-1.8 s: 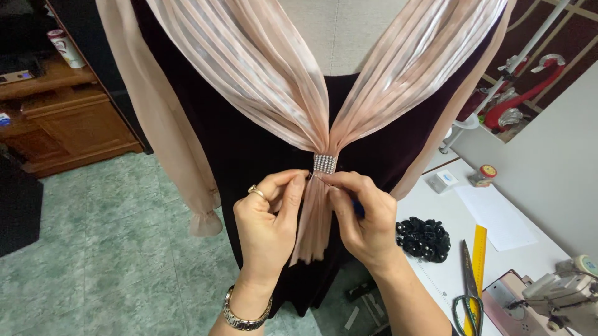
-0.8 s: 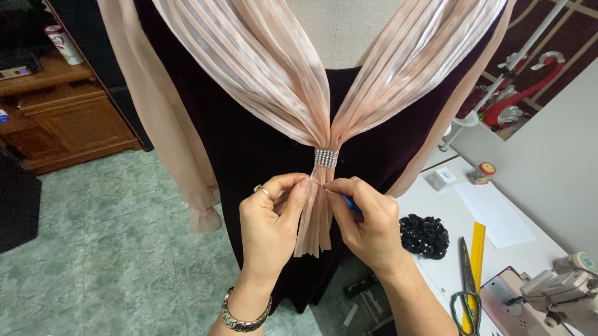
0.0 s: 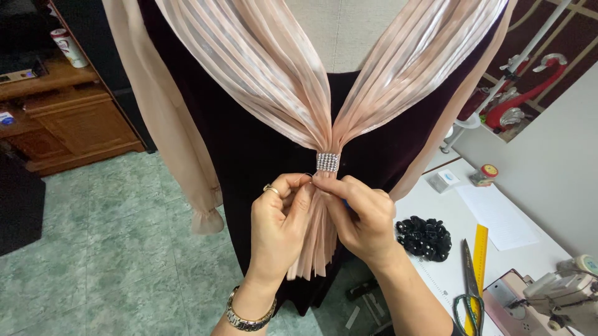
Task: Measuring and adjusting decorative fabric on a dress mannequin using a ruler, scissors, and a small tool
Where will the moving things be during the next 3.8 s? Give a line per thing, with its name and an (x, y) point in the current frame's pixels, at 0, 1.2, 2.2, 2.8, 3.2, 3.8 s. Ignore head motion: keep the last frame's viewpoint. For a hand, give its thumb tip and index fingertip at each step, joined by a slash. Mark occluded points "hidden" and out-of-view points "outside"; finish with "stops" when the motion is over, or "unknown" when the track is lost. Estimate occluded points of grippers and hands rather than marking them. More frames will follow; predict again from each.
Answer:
blue-handled seam ripper: hidden (345, 193) (359, 207) (376, 219) (388, 228) (421, 265)
pink pleated fabric sash with rhinestone band: (319, 210) (319, 205) (321, 194) (320, 200) stops
left hand: (308, 185)/(314, 184) (311, 196)/(308, 181) (327, 214)/(329, 206) (315, 215)/(319, 218) (337, 223)/(345, 226) (399, 252)/(406, 252)
right hand: (327, 193)/(319, 182) (324, 186)/(331, 184) (333, 205)/(337, 203) (352, 214)/(348, 201) (367, 225)/(361, 210) (400, 261)/(394, 261)

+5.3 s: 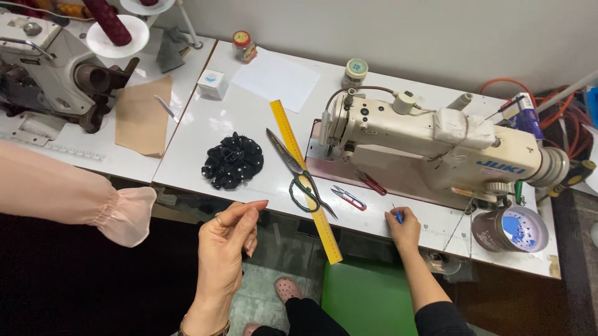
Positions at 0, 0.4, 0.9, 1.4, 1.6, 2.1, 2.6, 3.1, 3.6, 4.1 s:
blue-handled seam ripper: (398, 216) (399, 220) (410, 214) (212, 299) outside outside outside outside outside outside
left hand: (255, 212)/(265, 205) (245, 214)/(255, 205) (192, 246)/(201, 233) outside outside outside outside outside outside unknown
right hand: (387, 214)/(391, 216) (390, 216)/(389, 215) (400, 206)/(396, 208) (82, 306)/(80, 317) outside outside outside outside outside outside

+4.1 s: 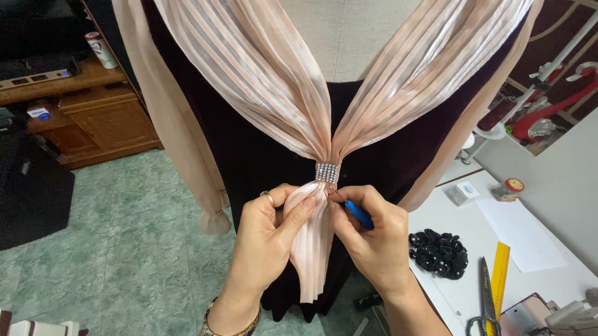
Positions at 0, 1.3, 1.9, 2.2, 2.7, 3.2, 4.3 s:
left hand: (316, 200)/(324, 196) (315, 198)/(326, 187) (318, 199)/(306, 184) (326, 200)/(323, 195) (322, 198)/(329, 191) (323, 195)/(329, 190) (311, 198)/(323, 186)
right hand: (335, 204)/(335, 202) (340, 201)/(335, 200) (338, 202)/(332, 186) (341, 201)/(332, 185) (335, 197)/(331, 188) (336, 193)/(332, 188) (324, 198)/(331, 190)

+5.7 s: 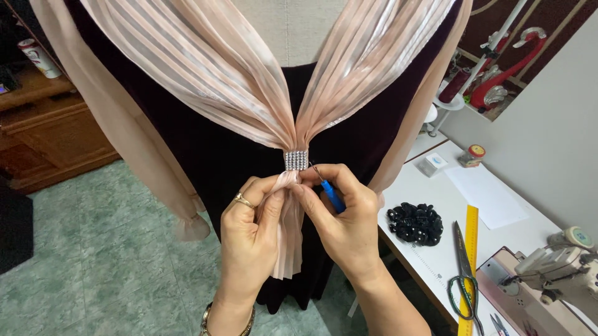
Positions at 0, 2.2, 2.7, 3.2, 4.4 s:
blue-handled seam ripper: (329, 191) outside outside (417, 269) (335, 209)
right hand: (294, 187)/(301, 176) outside outside (400, 255)/(391, 258) (317, 203)/(311, 200)

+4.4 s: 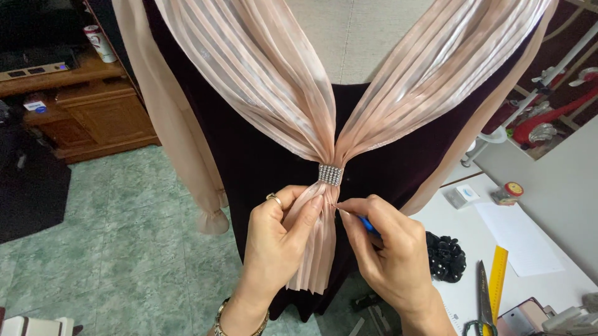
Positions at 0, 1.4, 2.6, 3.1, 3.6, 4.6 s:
right hand: (347, 213)/(340, 209) (342, 211)/(339, 209) (336, 209)/(336, 209) stops

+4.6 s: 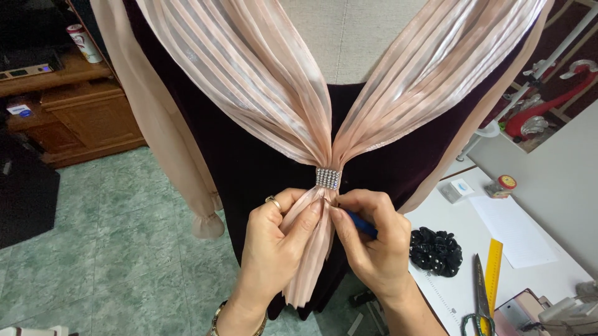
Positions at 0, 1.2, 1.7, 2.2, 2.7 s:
blue-handled seam ripper: (358, 221) (361, 225) (363, 231) (365, 237) (365, 238)
left hand: (319, 204)/(329, 196) (324, 200)/(325, 197) (321, 209)/(322, 201) (311, 215)/(319, 201) (318, 216)/(320, 200)
right hand: (334, 210)/(340, 199) (338, 205)/(330, 190) (345, 205)/(336, 195) (343, 220)/(343, 220) (341, 222)/(342, 222)

